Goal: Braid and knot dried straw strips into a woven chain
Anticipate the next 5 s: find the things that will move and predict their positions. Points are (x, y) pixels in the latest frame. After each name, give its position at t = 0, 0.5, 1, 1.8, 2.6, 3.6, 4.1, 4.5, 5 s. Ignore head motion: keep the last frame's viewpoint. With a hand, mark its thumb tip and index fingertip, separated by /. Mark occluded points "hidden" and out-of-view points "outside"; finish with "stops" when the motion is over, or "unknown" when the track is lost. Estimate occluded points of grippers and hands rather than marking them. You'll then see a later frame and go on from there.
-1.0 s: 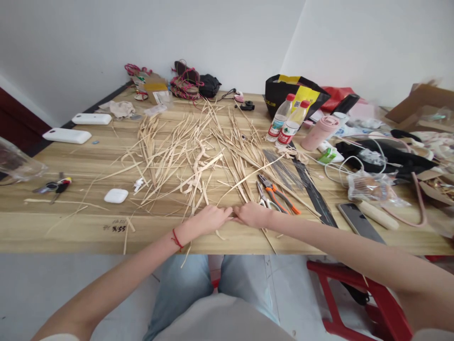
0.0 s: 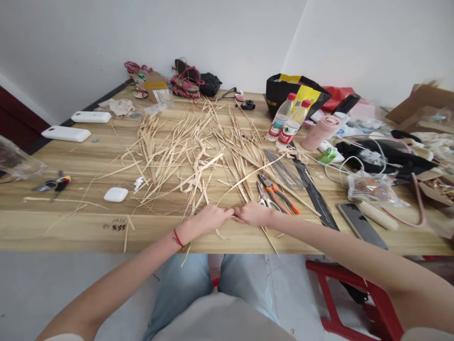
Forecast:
thin folded metal wire: (234, 218) (235, 217) (235, 217) (236, 215) (236, 215) (236, 215) (227, 209) (226, 212) (226, 219)
left hand: (222, 216)/(227, 217) (223, 216)/(228, 216) (229, 221)/(228, 218) (228, 215)/(231, 214) (226, 214)/(230, 216) (228, 214)/(229, 215) (216, 206)/(218, 209) (212, 212)/(223, 206) (230, 225)/(223, 221)
right hand: (234, 218)/(238, 215) (234, 220)/(238, 215) (237, 220)/(240, 217) (238, 216)/(239, 215) (240, 216)/(239, 217) (239, 218)/(241, 219) (248, 214)/(254, 226) (248, 215)/(257, 228) (241, 220)/(243, 237)

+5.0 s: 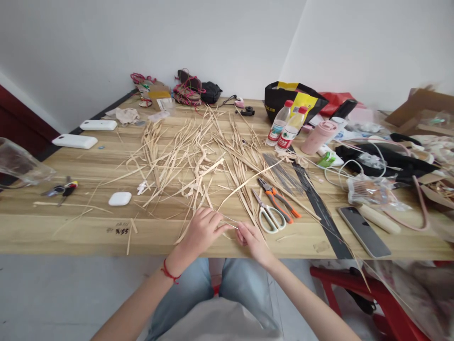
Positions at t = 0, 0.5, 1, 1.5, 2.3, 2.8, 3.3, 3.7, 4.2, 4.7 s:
thin folded metal wire: (226, 223) (225, 225) (216, 221) (208, 217) (202, 219) (204, 217) (199, 215) (192, 219) (191, 212) (201, 217)
left hand: (230, 228)/(223, 224) (229, 229)/(218, 230) (210, 207)/(216, 206) (195, 200)/(200, 207) (172, 195)/(179, 199) (166, 191)/(172, 192) (149, 191)/(154, 190) (136, 189)/(142, 209) (124, 187)/(129, 197) (152, 197)/(155, 201)
right hand: (240, 223)/(242, 240) (239, 225)/(241, 241) (232, 233)/(233, 244) (227, 237)/(229, 244) (232, 236)/(232, 243) (245, 235)/(244, 240) (236, 228)/(235, 230) (226, 235)/(226, 246) (240, 233)/(239, 236) (252, 226)/(255, 232)

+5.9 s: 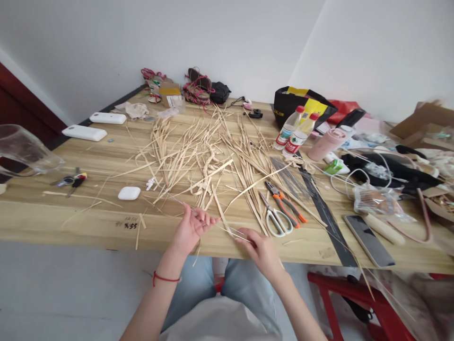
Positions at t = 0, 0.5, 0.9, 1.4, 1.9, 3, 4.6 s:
thin folded metal wire: (210, 221) (211, 220) (214, 218) (215, 222) (220, 223) (221, 220) (225, 220)
left hand: (188, 203)/(202, 221) (191, 203)/(206, 215) (192, 200)/(200, 207) (190, 205)/(197, 208) (191, 209)/(196, 203) (189, 198)/(172, 187) (186, 207)/(200, 204)
right hand: (241, 241)/(237, 233) (242, 239)/(238, 233) (249, 235)/(250, 238) (256, 235)/(252, 236) (258, 238)/(255, 241) (257, 232)/(254, 237) (260, 235)/(256, 235)

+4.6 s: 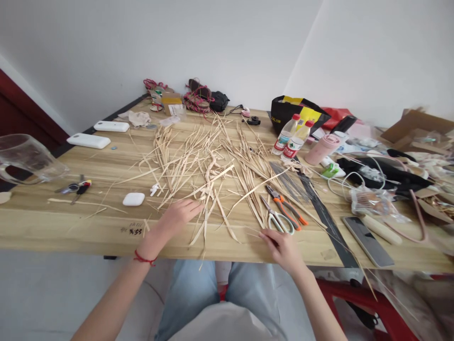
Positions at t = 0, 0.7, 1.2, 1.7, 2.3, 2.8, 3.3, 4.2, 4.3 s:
orange and grey pliers: (284, 206) (284, 206) (284, 206) (284, 206) (284, 206) (283, 200) (277, 213) (251, 225) (251, 224)
thin folded metal wire: (228, 224) (236, 215) (232, 207) (218, 213) (220, 207) (224, 200) (221, 183) (213, 183) (212, 182)
right hand: (264, 237)/(259, 238) (265, 234)/(261, 237) (258, 231)/(253, 234) (242, 241)/(235, 248) (277, 217)/(274, 214) (286, 211)/(286, 203) (283, 227)/(277, 223) (260, 245)/(247, 231) (258, 244)/(246, 229)

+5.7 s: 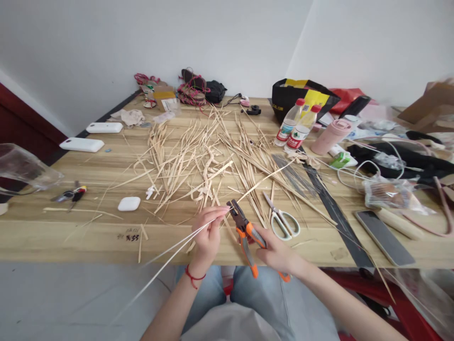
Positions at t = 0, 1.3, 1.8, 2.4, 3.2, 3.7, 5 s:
orange and grey pliers: (248, 232) (246, 237) (246, 238) (247, 240) (246, 237) (247, 239) (270, 226)
thin folded metal wire: (183, 243) (188, 262) (189, 264) (190, 267) (195, 272) (197, 273) (236, 244)
left hand: (219, 216)/(224, 214) (222, 224)/(230, 220) (224, 223)/(232, 222) (225, 223)/(232, 222) (228, 227)/(236, 224) (228, 227)/(236, 225) (233, 254)/(237, 252)
right hand: (261, 254)/(241, 236) (253, 256)/(240, 244) (248, 257)/(236, 243) (248, 258)/(237, 246) (250, 256)/(237, 241) (247, 255)/(238, 245) (274, 245)/(257, 217)

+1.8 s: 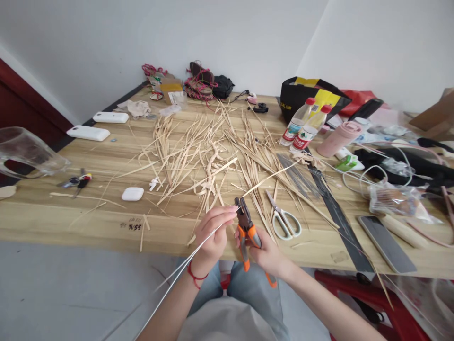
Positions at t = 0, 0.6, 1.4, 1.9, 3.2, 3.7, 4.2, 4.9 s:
orange and grey pliers: (249, 234) (249, 236) (248, 233) (249, 234) (270, 222) (264, 224) (287, 201) (256, 210)
thin folded metal wire: (192, 255) (192, 258) (197, 264) (199, 264) (237, 239) (231, 232) (227, 217) (236, 199)
left hand: (227, 218)/(235, 217) (228, 218)/(236, 217) (231, 222)/(240, 220) (231, 222)/(240, 221) (233, 249)/(238, 248) (219, 245)/(219, 253) (178, 242)/(174, 252) (234, 195)/(233, 203)
right hand: (248, 253)/(238, 239) (248, 254)/(238, 242) (251, 252)/(238, 236) (248, 251)/(239, 241) (275, 243)/(260, 215) (268, 242)/(253, 215) (284, 217)/(282, 192) (252, 226)/(250, 197)

